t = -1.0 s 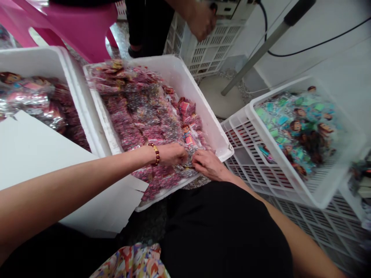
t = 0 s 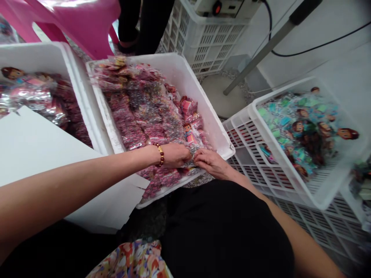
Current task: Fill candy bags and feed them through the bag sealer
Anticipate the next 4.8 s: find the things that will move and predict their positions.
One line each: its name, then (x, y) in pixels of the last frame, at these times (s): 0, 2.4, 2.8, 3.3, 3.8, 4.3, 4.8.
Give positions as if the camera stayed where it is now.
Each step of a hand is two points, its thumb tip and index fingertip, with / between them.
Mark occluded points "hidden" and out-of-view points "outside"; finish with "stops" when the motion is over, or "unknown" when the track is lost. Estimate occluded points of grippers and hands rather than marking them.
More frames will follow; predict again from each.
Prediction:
left hand: (181, 162)/(181, 167) (185, 161)/(183, 161) (190, 169)/(185, 166) (185, 164)/(185, 167) (185, 165)/(185, 168) (185, 164)/(185, 166) (199, 168)/(193, 165)

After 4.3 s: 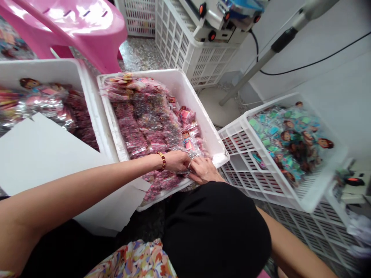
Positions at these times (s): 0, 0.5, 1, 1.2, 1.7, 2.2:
clear plastic candy bag with pink print: (192, 150) (195, 154) (198, 154) (197, 152) (194, 152) (191, 149)
left hand: (185, 168)/(184, 171) (197, 173)/(192, 169) (196, 170)/(193, 172) (203, 178)/(195, 177) (198, 169)/(192, 172) (192, 140)/(188, 145)
right hand: (189, 174)/(191, 168) (211, 168)/(208, 165) (212, 167)/(208, 166) (210, 164)/(209, 167) (189, 153)/(185, 148) (189, 158)/(187, 152)

